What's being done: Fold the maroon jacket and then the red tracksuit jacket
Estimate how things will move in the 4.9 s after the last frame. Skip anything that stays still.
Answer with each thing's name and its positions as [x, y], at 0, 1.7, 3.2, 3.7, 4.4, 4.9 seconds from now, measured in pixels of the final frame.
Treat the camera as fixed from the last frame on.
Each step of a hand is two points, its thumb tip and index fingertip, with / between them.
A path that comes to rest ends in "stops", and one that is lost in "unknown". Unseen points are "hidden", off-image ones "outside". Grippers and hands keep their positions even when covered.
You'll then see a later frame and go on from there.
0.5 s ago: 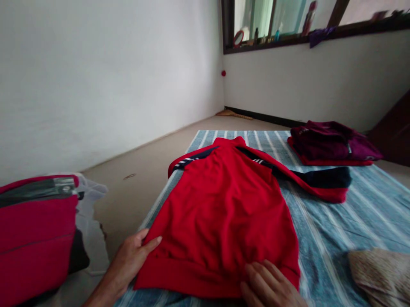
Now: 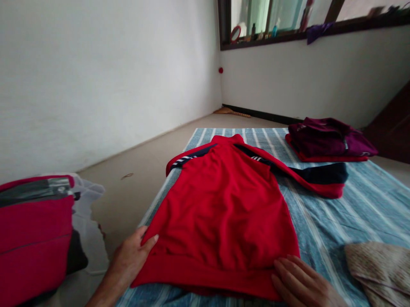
red tracksuit jacket: [224, 205] [234, 199] [229, 200] [222, 200] stops
left hand: [156, 233]/[155, 230] [224, 237]/[222, 217] [227, 237]/[228, 219] [231, 236]/[233, 218] [237, 222]/[238, 204] [242, 224]/[242, 203]
right hand: [292, 293]/[272, 280] [280, 174]/[280, 175] [242, 205]/[242, 203] [251, 203]/[247, 197] [281, 190]/[277, 188] [283, 205]/[283, 200]

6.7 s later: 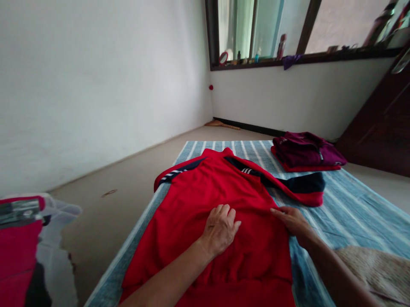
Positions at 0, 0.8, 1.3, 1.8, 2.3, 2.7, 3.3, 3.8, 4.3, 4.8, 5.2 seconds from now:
left hand: [238, 223]/[234, 218] [239, 224]/[237, 210] [239, 226]/[236, 211] [239, 226]/[236, 211] [241, 227]/[237, 211] [241, 229]/[237, 211] [242, 229]/[236, 210] [239, 226]/[238, 208] [213, 210]/[211, 199] [204, 205]/[200, 195] [190, 196]/[186, 188]
right hand: [269, 210]/[271, 218] [268, 205]/[272, 209] [239, 176]/[238, 177] [245, 170]/[244, 171] [214, 181]/[211, 179] [213, 178]/[212, 179] [213, 174]/[213, 176] [209, 198]/[206, 191] [221, 203]/[221, 191] [217, 209]/[221, 192] [218, 209]/[222, 192]

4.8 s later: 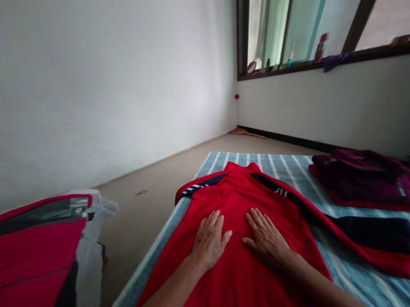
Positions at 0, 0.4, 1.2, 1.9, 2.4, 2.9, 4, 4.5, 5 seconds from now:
red tracksuit jacket: [237, 235] [237, 236] [237, 237] [236, 238] [236, 239] [234, 236] [235, 225] stops
left hand: [226, 231]/[222, 216] [211, 215]/[207, 204] unknown
right hand: [241, 240]/[246, 216] [242, 240]/[247, 216] [219, 255]/[224, 224] [219, 253]/[224, 224] [219, 252]/[224, 224] [218, 251]/[223, 223] [215, 252]/[218, 218] [216, 254]/[218, 222] [215, 253]/[218, 223]

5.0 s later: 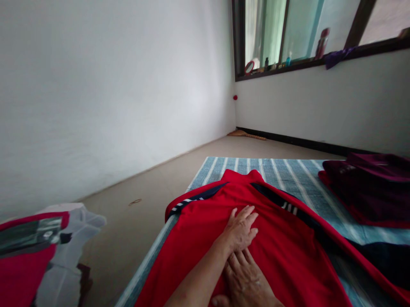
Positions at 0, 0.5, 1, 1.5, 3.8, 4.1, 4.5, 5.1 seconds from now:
red tracksuit jacket: [237, 249] [237, 249] [237, 249] [237, 249] hidden [234, 245] [235, 246] [238, 239]
left hand: [258, 231]/[259, 215] [261, 231]/[260, 214] [263, 233]/[260, 214] [264, 238]/[261, 218] [266, 233]/[260, 215] [265, 233]/[260, 214] [265, 233]/[260, 214] [262, 230]/[258, 212]
right hand: [210, 301]/[216, 251] [210, 304]/[214, 252] [216, 297]/[214, 252] [238, 214]/[240, 220] unknown

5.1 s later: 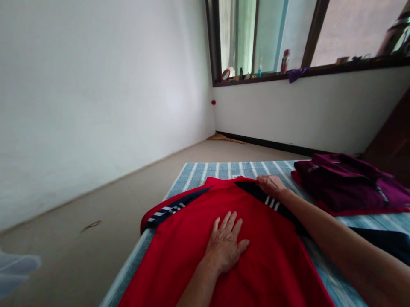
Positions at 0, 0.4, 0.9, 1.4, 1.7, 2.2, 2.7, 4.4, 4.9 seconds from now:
red tracksuit jacket: [223, 254] [225, 250] [228, 254] [231, 245] [231, 244] [237, 263] outside outside outside
left hand: [247, 241]/[242, 221] [245, 239]/[241, 219] [244, 221]/[241, 215] [249, 201]/[245, 191] [251, 201]/[246, 192] [255, 206]/[248, 197] outside outside [177, 258]/[178, 254]
right hand: [258, 186]/[259, 186] [265, 191]/[269, 186] [308, 207]/[300, 208] [296, 179]/[302, 188] [298, 182]/[299, 185] [287, 249]/[284, 228] outside unknown

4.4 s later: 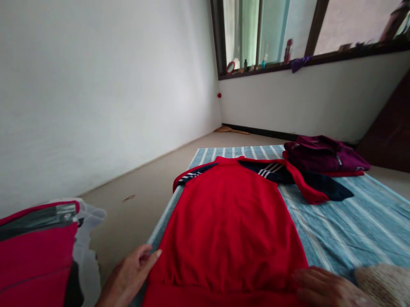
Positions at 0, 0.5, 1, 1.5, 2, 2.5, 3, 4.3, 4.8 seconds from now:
red tracksuit jacket: [229, 220] [225, 208] [219, 200] [219, 193] [224, 194] stops
left hand: [160, 250]/[155, 250] [199, 191]/[199, 190] [189, 174]/[187, 175] [187, 154]/[185, 156] [209, 157]/[206, 160] [218, 159]/[217, 158] [219, 155]/[219, 156] [233, 169]/[238, 165] unknown
right hand: [304, 304]/[295, 300] [237, 221]/[237, 220] [213, 179]/[221, 169] stops

